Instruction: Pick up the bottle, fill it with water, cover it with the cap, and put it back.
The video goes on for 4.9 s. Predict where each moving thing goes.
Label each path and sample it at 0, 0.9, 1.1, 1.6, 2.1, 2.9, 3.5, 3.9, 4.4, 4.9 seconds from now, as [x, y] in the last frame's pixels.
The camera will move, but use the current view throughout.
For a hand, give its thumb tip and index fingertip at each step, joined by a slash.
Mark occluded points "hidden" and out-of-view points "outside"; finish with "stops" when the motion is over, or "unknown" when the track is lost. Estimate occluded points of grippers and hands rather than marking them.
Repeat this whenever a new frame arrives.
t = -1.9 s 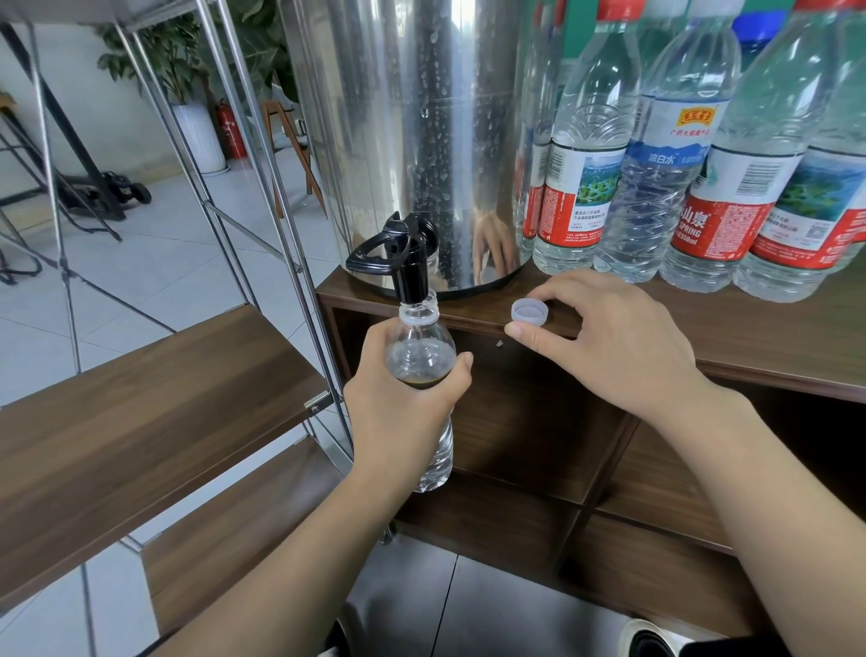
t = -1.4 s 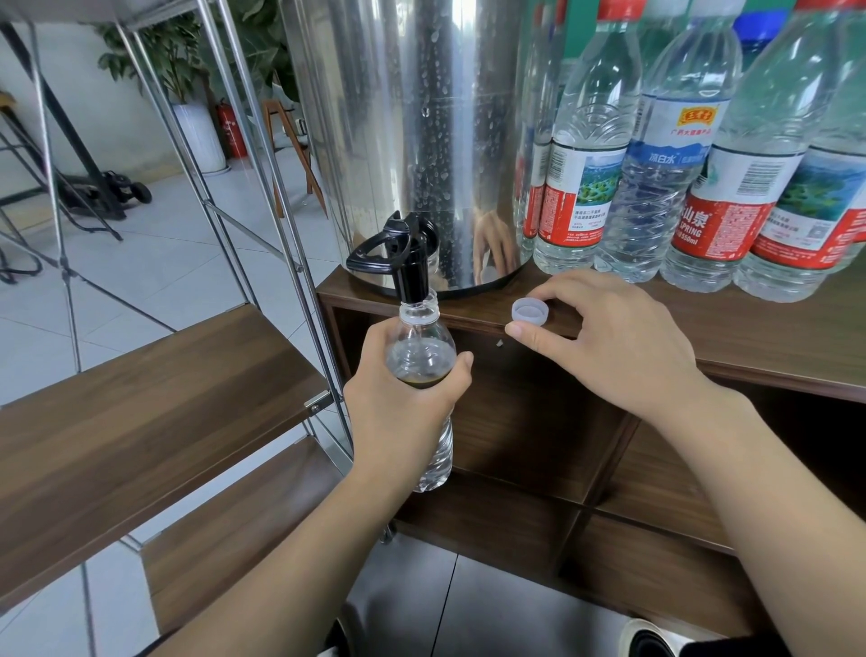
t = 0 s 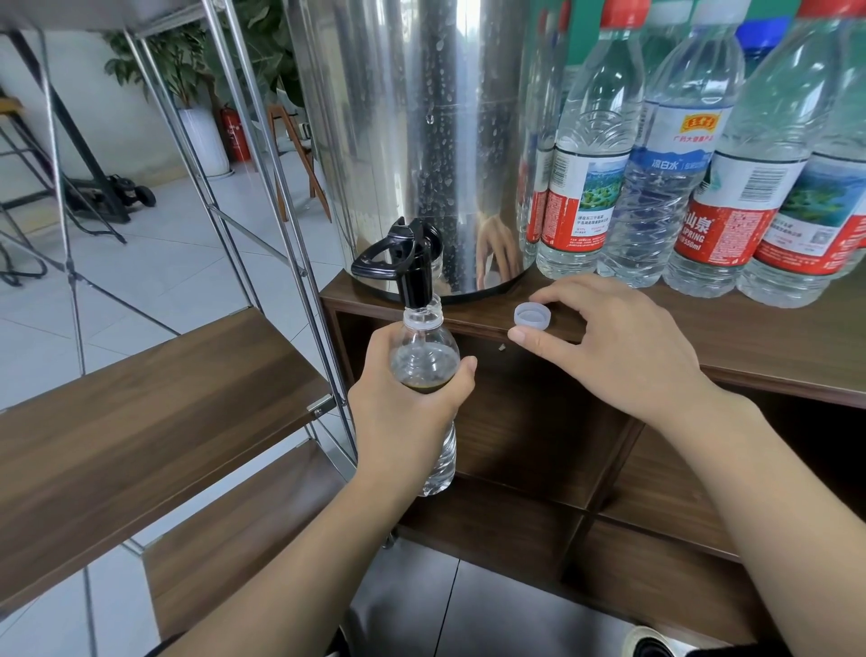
right hand: [519, 326]/[530, 301] [427, 269]/[443, 228] [392, 280]/[403, 238] [379, 278]/[389, 251] [378, 279]/[393, 256] [382, 272]/[398, 256] stops

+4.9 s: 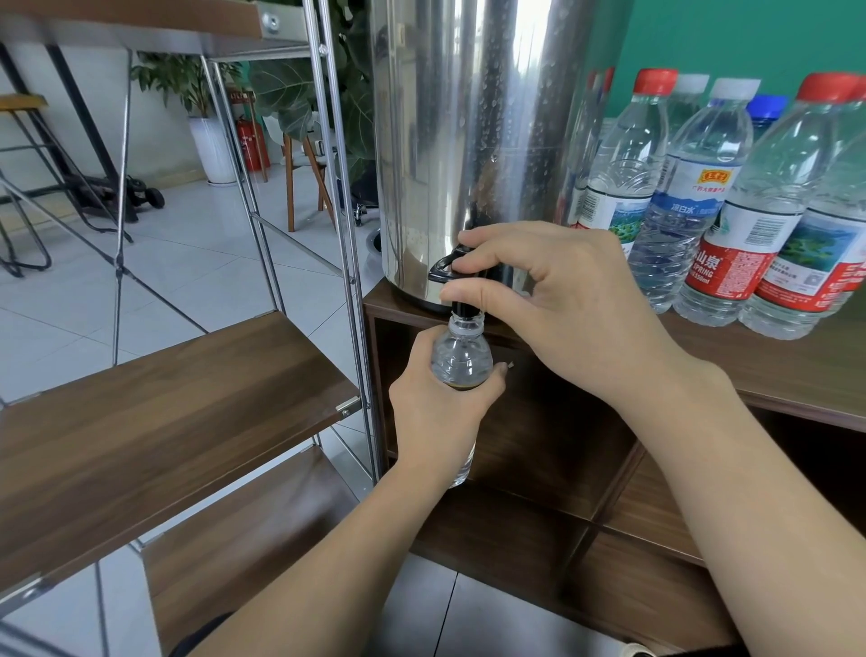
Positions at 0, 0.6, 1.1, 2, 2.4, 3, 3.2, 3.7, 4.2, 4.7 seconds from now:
clear bottle with black label: [461, 392] [461, 391] [461, 391] [455, 411] [467, 439] [504, 465] [507, 466] [534, 478] [613, 489] [837, 304]
white bottle cap: hidden hidden [560, 332] [523, 337] [499, 347] [545, 382] [548, 391] [576, 397] [641, 389] outside
black dispenser tap lever: [445, 267] [453, 241] [471, 219] stops
left hand: [508, 365]/[466, 331] [508, 367]/[467, 332] [507, 365]/[464, 331] [500, 386]/[458, 349] [521, 416]/[478, 366] [556, 457]/[524, 393] [560, 455]/[522, 396] [582, 468]/[545, 411] [653, 459]/[606, 397] outside
right hand: [452, 279]/[461, 269] [466, 237]/[477, 246] [511, 214]/[495, 221] [507, 356]/[505, 321] [486, 375]/[479, 326] [501, 390]/[522, 384] [544, 411]/[516, 369] [550, 400]/[571, 401] [681, 386]/[684, 386] [861, 388]/[845, 380]

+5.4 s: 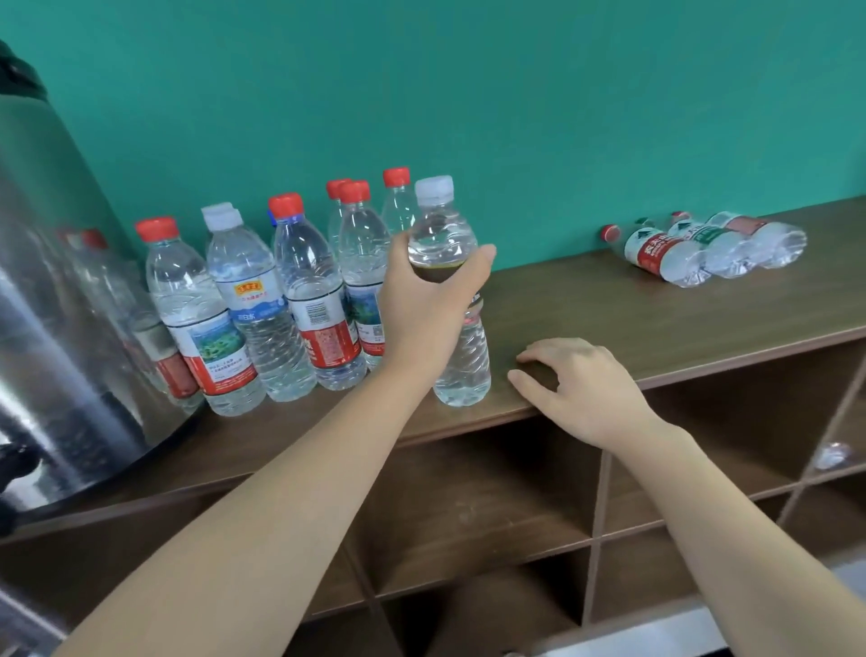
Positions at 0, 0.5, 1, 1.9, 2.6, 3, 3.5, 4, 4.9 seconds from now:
clear bottle with black label: [451, 298] [449, 296] [435, 282] [429, 275] stops
white bottle cap: [434, 190] [433, 189] [417, 185] [414, 181] [414, 181] [414, 181] [414, 181] [414, 181] hidden
red-capped bottle with red and white label: [658, 253] [658, 253] [658, 253] [666, 244] [622, 281] [556, 338] [490, 367] [219, 551] [40, 614]
left hand: [487, 249]/[442, 228] [402, 398]/[379, 377] [390, 405]/[374, 412] [566, 355]/[548, 340] [549, 342]/[527, 333] [506, 332]/[488, 312] [486, 418]/[454, 348] [297, 547]/[244, 461] [156, 597]/[141, 529]
right hand: [515, 373]/[523, 365] [479, 379]/[483, 355] [438, 364]/[466, 359] [655, 289]/[676, 259] [613, 319]/[615, 277] [579, 335]/[557, 337] [541, 323]/[558, 299] [262, 462]/[287, 459] [121, 510]/[166, 519]

